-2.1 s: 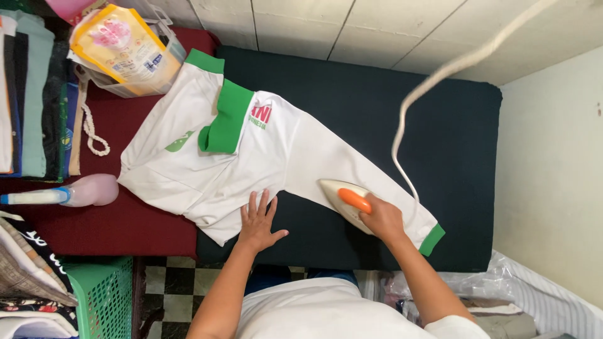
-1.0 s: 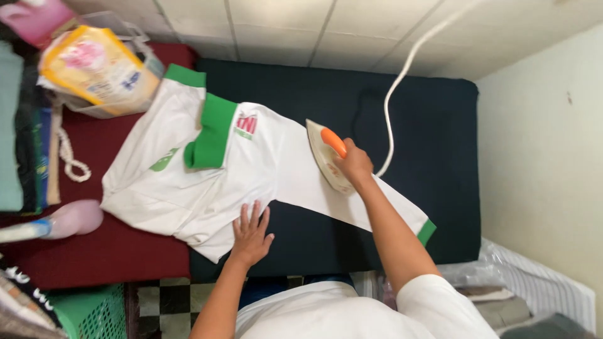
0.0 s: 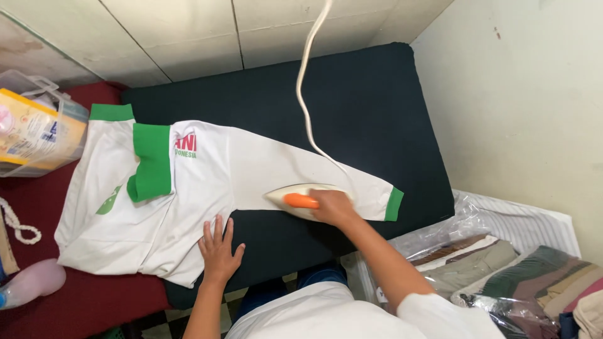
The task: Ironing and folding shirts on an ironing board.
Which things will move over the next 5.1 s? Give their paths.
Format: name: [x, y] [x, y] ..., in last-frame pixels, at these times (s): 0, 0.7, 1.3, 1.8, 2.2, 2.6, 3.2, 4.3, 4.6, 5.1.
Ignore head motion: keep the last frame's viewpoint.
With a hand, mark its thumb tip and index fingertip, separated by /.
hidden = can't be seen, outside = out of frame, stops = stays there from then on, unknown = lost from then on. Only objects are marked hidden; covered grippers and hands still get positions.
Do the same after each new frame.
white and orange iron: [303, 201] [372, 171] [379, 110] [382, 116] stops
white long-sleeved shirt with green collar: [165, 202] [165, 202] [161, 213] [188, 221] [180, 260] [168, 291] [119, 193] [158, 168] [169, 167] [156, 171]
left hand: [243, 246]/[230, 220] [212, 192]/[214, 192] [136, 177]/[148, 165] [261, 235]/[262, 230] [257, 325]/[244, 317] outside unknown
right hand: [315, 211]/[311, 201] [379, 169]/[388, 164] [385, 108]/[397, 103] [309, 138]/[306, 125] [227, 246]/[215, 254] [250, 274]/[241, 259] [412, 195]/[407, 182] [393, 189]/[402, 187] [395, 184]/[401, 186] [392, 189]/[397, 189]

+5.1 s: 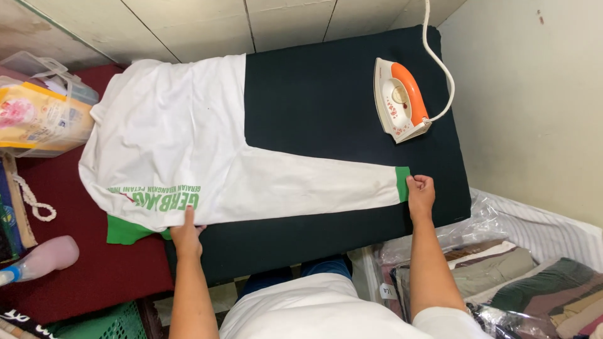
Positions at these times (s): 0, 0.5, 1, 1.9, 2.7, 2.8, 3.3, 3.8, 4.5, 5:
white and orange iron: [400, 101] [400, 101] [400, 101] [408, 103] [323, 195] [303, 201] [322, 194] [275, 188] [300, 172] [380, 183]
left hand: [190, 207]/[186, 203] [212, 214]/[211, 214] [253, 198]/[248, 205] [256, 204]/[250, 200] [220, 214]/[217, 215] [220, 214]/[217, 214] [220, 215]/[213, 211] [220, 218]/[213, 211] [222, 218]/[221, 212] [220, 218]/[221, 217]
right hand: [408, 177]/[414, 178] [409, 173]/[415, 176] [408, 171]/[413, 174] [416, 112]/[429, 88] [327, 207]/[322, 197] [306, 211]/[300, 202] [323, 205]/[319, 196] [280, 192]/[276, 188] [305, 179]/[307, 167] [386, 185]/[396, 180]

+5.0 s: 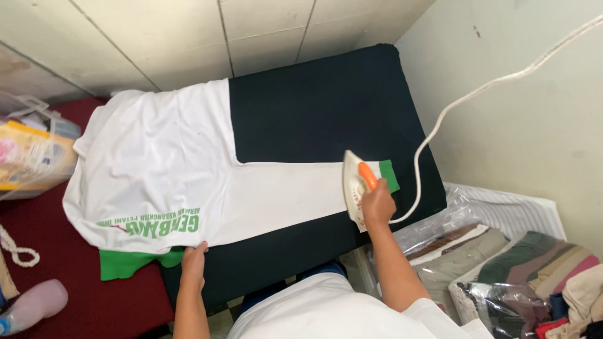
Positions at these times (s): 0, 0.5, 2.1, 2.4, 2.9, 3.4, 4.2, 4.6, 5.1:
white and orange iron: [361, 188] [359, 166] [372, 102] [372, 102] [372, 102] [373, 97] [272, 155] [265, 191] [283, 177]
white long-sleeved shirt with green collar: [160, 174] [160, 174] [136, 301] [197, 235] [176, 226] [186, 219] stops
left hand: [206, 242]/[207, 241] [178, 237]/[179, 232] outside [130, 182]/[138, 182] [182, 148]/[173, 145] [249, 220]/[237, 202] [232, 223]/[227, 220] [237, 224]/[231, 216] [259, 206]/[252, 187]
right hand: [367, 190]/[375, 185] [368, 164]/[378, 156] [411, 212]/[408, 207] [403, 204]/[400, 197] [405, 170]/[410, 171] [371, 97]/[380, 87] [272, 156]/[272, 145] [255, 197]/[265, 187] [277, 177]/[289, 172]

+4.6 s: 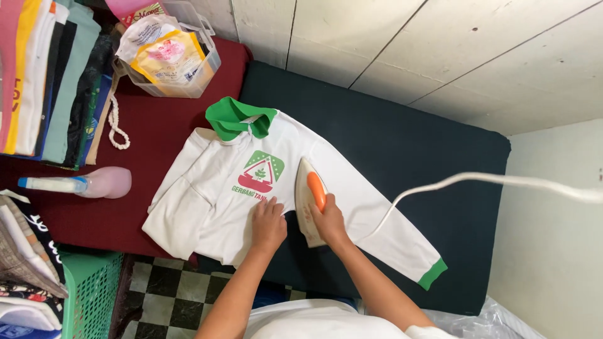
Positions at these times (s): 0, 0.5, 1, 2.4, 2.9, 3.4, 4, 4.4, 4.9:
white and orange iron: [313, 201] [336, 198] [378, 233] [357, 178] [345, 199] [329, 198] [410, 248] [433, 212] [472, 154]
left hand: [282, 218]/[281, 208] [308, 214]/[311, 193] [312, 215]/[313, 193] [292, 222]/[295, 199] [289, 216]/[295, 198] [297, 220]/[301, 200] [311, 216]/[315, 201] [294, 218]/[307, 198] [261, 241]/[259, 234]
right hand: [312, 205]/[323, 201] [340, 198]/[352, 199] [388, 234]/[398, 239] [365, 185]/[369, 175] [348, 203]/[356, 198] [330, 202]/[341, 197] [414, 250]/[424, 252] [441, 213]/[452, 215] [478, 154]/[506, 140]

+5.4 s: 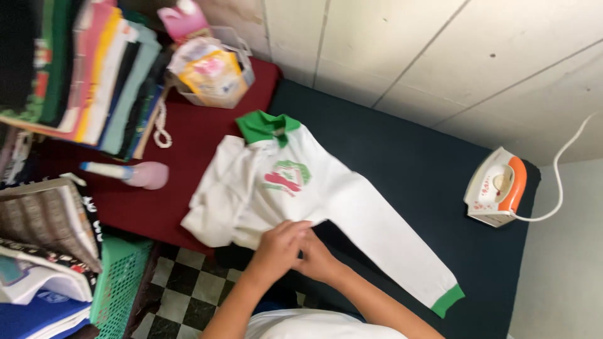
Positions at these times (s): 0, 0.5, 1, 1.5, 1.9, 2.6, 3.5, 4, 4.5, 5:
white long-sleeved shirt with green collar: [273, 193] [218, 230] [252, 292] outside outside outside [219, 319] [231, 203] [74, 243] [357, 220]
left hand: [299, 235]/[306, 224] [251, 238]/[253, 215] [267, 303]/[226, 290] [294, 323]/[268, 306] [293, 321]/[282, 316] outside unknown
right hand: [287, 261]/[284, 245] [263, 255]/[259, 237] [283, 254]/[271, 247] [299, 311]/[287, 297] outside unknown

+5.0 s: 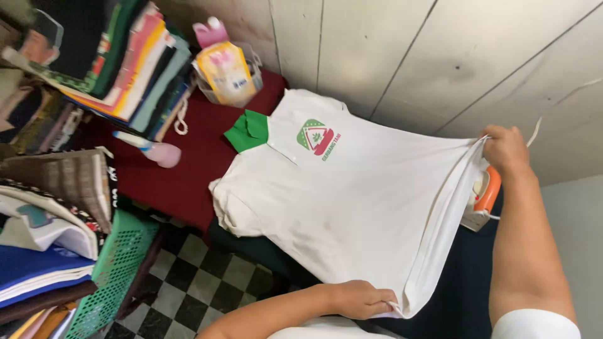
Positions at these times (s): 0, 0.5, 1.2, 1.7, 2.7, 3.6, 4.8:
white and orange iron: [483, 198] [483, 198] [483, 198] [483, 198] [487, 203] [514, 235] [514, 235]
white long-sleeved shirt with green collar: [349, 193] [354, 212] [355, 197] [349, 209] [333, 215] [357, 199] [343, 199]
left hand: [388, 311]/[396, 310] outside [253, 212]/[258, 191] [229, 256]/[224, 252] [245, 214]/[231, 208] [366, 139]/[379, 134] [341, 296]/[354, 289]
right hand: [491, 140]/[482, 135] [502, 170]/[496, 169] [424, 290]/[432, 277] [449, 320]/[449, 330] [487, 217]/[511, 202] [490, 202]/[495, 200] [436, 319]/[445, 329]

